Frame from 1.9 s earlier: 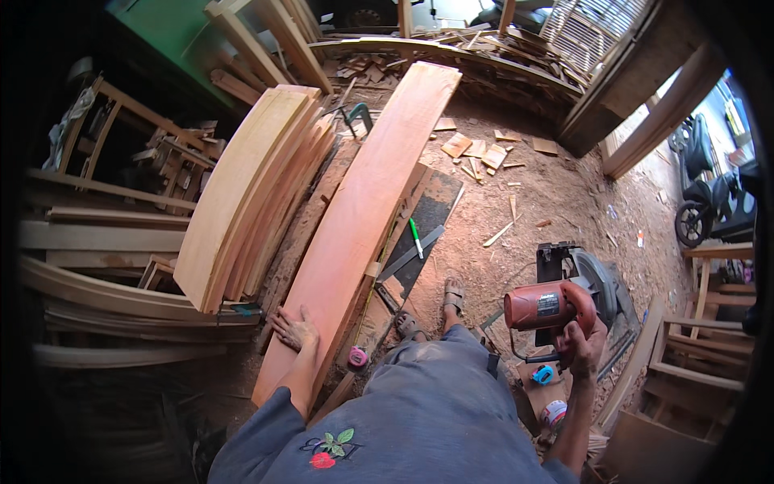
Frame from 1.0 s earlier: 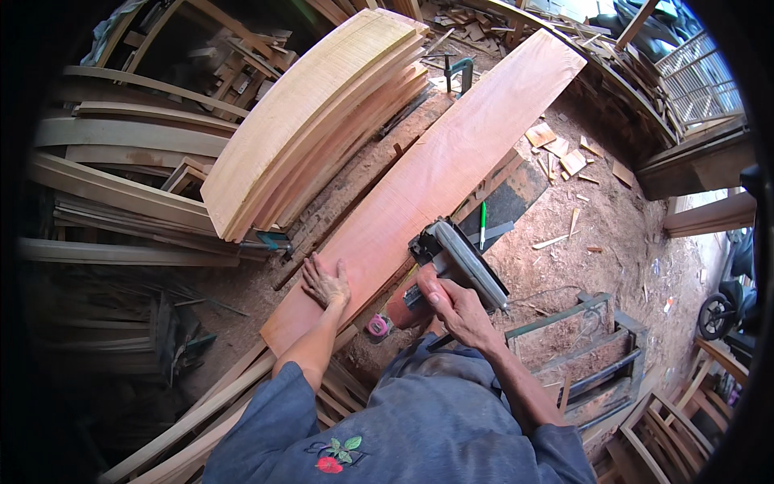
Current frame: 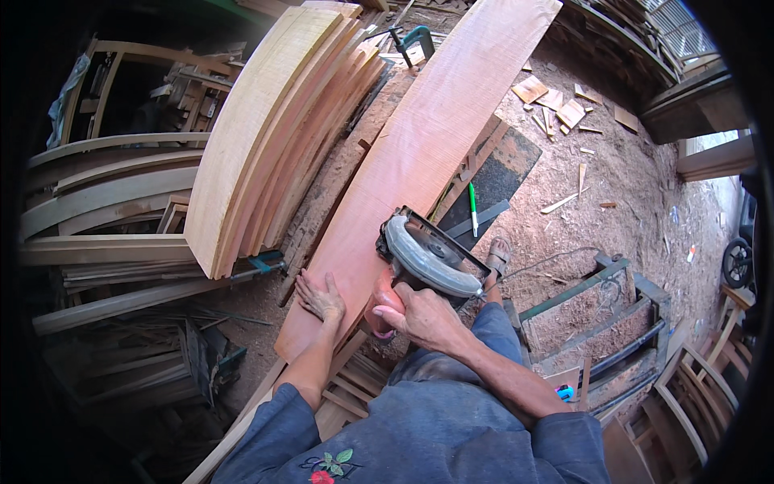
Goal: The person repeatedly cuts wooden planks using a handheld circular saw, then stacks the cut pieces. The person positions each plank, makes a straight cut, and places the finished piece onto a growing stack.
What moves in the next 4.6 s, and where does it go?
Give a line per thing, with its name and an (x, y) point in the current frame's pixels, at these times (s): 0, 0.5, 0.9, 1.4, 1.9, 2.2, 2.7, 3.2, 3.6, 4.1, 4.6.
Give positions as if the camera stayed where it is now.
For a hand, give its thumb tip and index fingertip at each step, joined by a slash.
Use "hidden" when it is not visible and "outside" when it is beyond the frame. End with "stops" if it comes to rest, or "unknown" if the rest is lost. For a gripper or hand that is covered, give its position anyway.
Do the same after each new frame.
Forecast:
red and grey circular saw: (423, 263) (423, 260) (421, 257) (415, 253) (406, 246) (403, 242) (394, 234) (382, 227) (373, 221) (367, 216) (361, 212)
long pinkish wooden plank: (400, 178) (413, 166) (411, 162) (410, 158) (408, 152) (407, 151) (406, 148) (404, 143) (402, 141) stops
right hand: (377, 310)/(401, 300) (377, 309)/(402, 301) (377, 305)/(400, 298) (372, 300)/(398, 296) (363, 293)/(386, 285) (358, 287)/(381, 282) (346, 279)/(373, 274) (336, 269)/(362, 265) (326, 260)/(351, 258) (318, 255)/(346, 254) (310, 247)/(340, 248)

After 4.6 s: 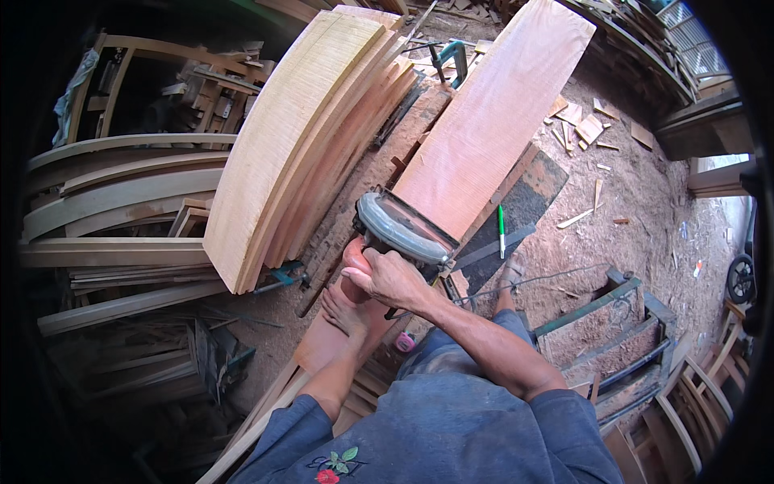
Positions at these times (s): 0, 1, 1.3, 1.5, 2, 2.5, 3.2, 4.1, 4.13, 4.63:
red and grey circular saw: (398, 236) (493, 283) (574, 316) (589, 329) (583, 322) (566, 300) (539, 302) (494, 279) (492, 277) (494, 265)
long pinkish wooden plank: (452, 169) (476, 133) (487, 121) (501, 119) (495, 129) (363, 343) (351, 314) (398, 301) (401, 299) (432, 261)
shorter pinkish wooden plank: hidden (358, 307) (379, 298) (379, 298) (379, 298) (379, 298) (379, 298) hidden hidden hidden
left hand: (362, 296)/(329, 285) (370, 242)/(349, 235) (416, 186)/(401, 185) (407, 183)/(401, 185) (395, 169)/(388, 165) (318, 327)/(314, 319) (380, 227)/(364, 215) (379, 251)/(351, 252) (378, 251)/(350, 252) (370, 251)/(345, 252)
right hand: (347, 271)/(374, 270) (474, 311)/(482, 301) (575, 320)/(565, 332) (592, 334)/(578, 346) (587, 320)/(573, 331) (571, 296)/(561, 285) (544, 301)/(533, 306) (475, 316)/(482, 308) (468, 315)/(477, 307) (449, 316)/(466, 307)

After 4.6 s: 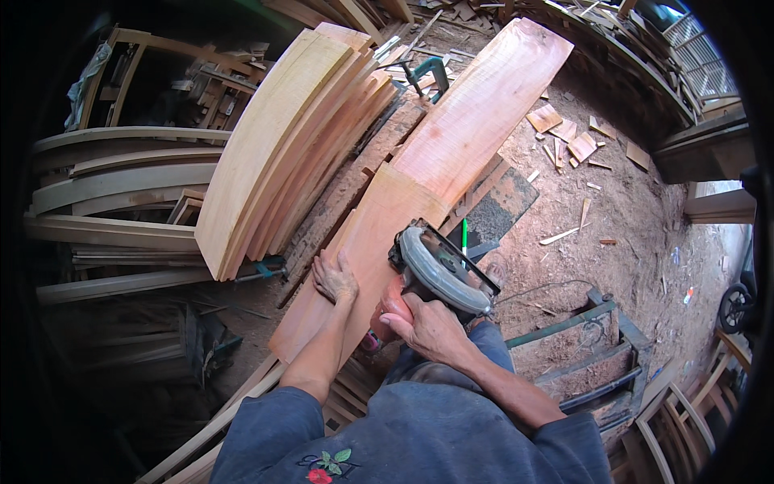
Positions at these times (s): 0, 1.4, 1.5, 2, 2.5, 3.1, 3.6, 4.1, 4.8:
red and grey circular saw: (437, 276) (433, 268) (432, 267) (425, 262) (415, 254) (406, 245) (395, 238) (382, 230) (366, 221)
right hand: (385, 318)/(409, 313) (388, 316)/(409, 308) (387, 316)/(408, 308) (380, 309)/(404, 303) (368, 299)/(395, 294) (357, 289)/(384, 286) (346, 277)/(371, 276) (331, 266)/(359, 267) (314, 249)/(343, 253)

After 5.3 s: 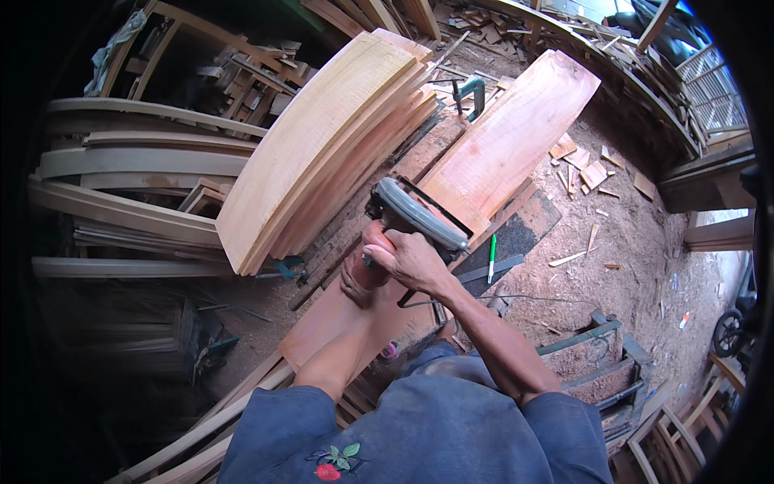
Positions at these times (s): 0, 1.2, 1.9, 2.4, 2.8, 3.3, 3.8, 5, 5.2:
red and grey circular saw: (409, 225) (580, 294) (577, 298) (570, 311) (573, 332) (570, 328) (563, 337) (554, 320) (531, 323)
long pinkish wooden plank: hidden (369, 304) (294, 138) stops
shorter pinkish wooden plank: hidden (296, 345) (296, 345) (296, 345) (296, 345) (365, 308) (317, 322) (363, 298) (359, 307)
small wooden offcut: (457, 203) (457, 203) (457, 203) (464, 202) (578, 166) stops
right hand: (369, 248)/(390, 250) (594, 274)/(582, 273) (587, 279)/(579, 281) (579, 301)/(573, 297) (581, 318)/(575, 321) (560, 313)/(559, 313) (555, 316)/(556, 317) (552, 310)/(549, 312) (531, 313)/(521, 316)

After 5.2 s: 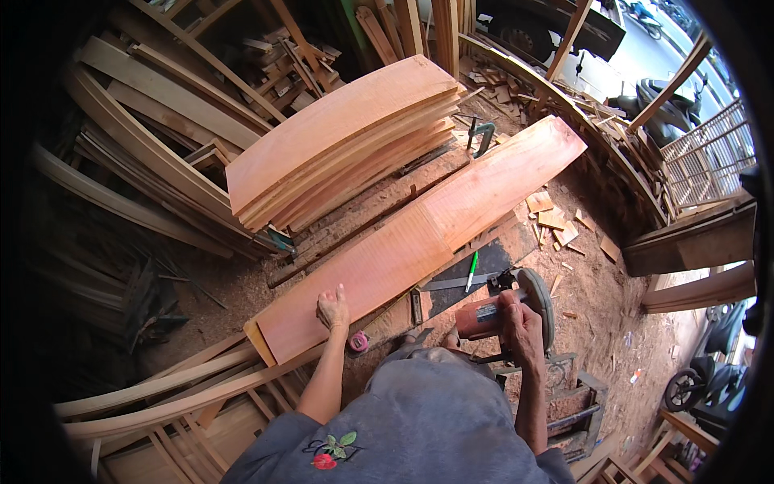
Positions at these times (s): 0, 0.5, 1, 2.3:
red and grey circular saw: (510, 313) (459, 283) (456, 284) (453, 277)
shorter pinkish wooden plank: (357, 281) (368, 269) (374, 262) (370, 263)
left hand: (341, 286)/(327, 295) (351, 259)/(317, 268) (344, 259)/(312, 269) (342, 260)/(311, 268)
right hand: (512, 302)/(501, 309) (431, 294)/(436, 298) (411, 297)/(424, 305) (413, 295)/(425, 302)

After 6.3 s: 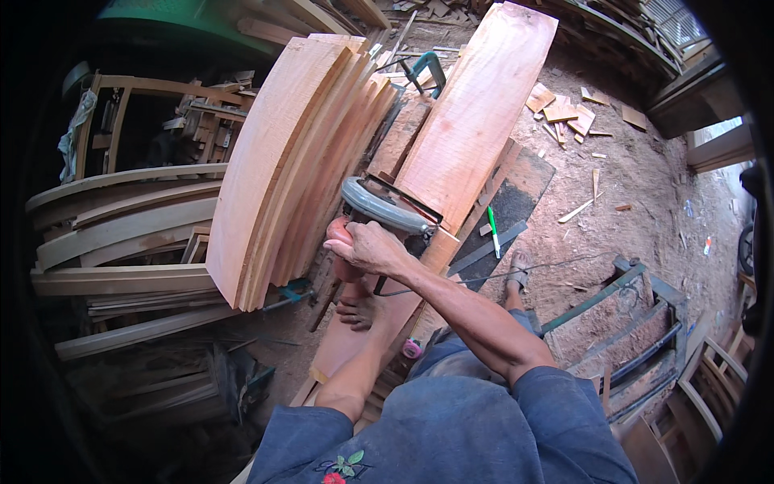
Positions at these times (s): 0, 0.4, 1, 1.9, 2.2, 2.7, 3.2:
red and grey circular saw: (381, 215) (498, 279) (682, 378) (658, 371) (658, 370) hidden hidden
shorter pinkish wooden plank: hidden hidden hidden hidden (379, 284) (379, 295) (382, 314)
right hand: (328, 245)/(355, 243) (460, 288)/(466, 274) (684, 358)/(676, 357) (623, 371)/(628, 366) (615, 351)/(621, 351) (456, 230)/(466, 228) (486, 229)/(486, 228)

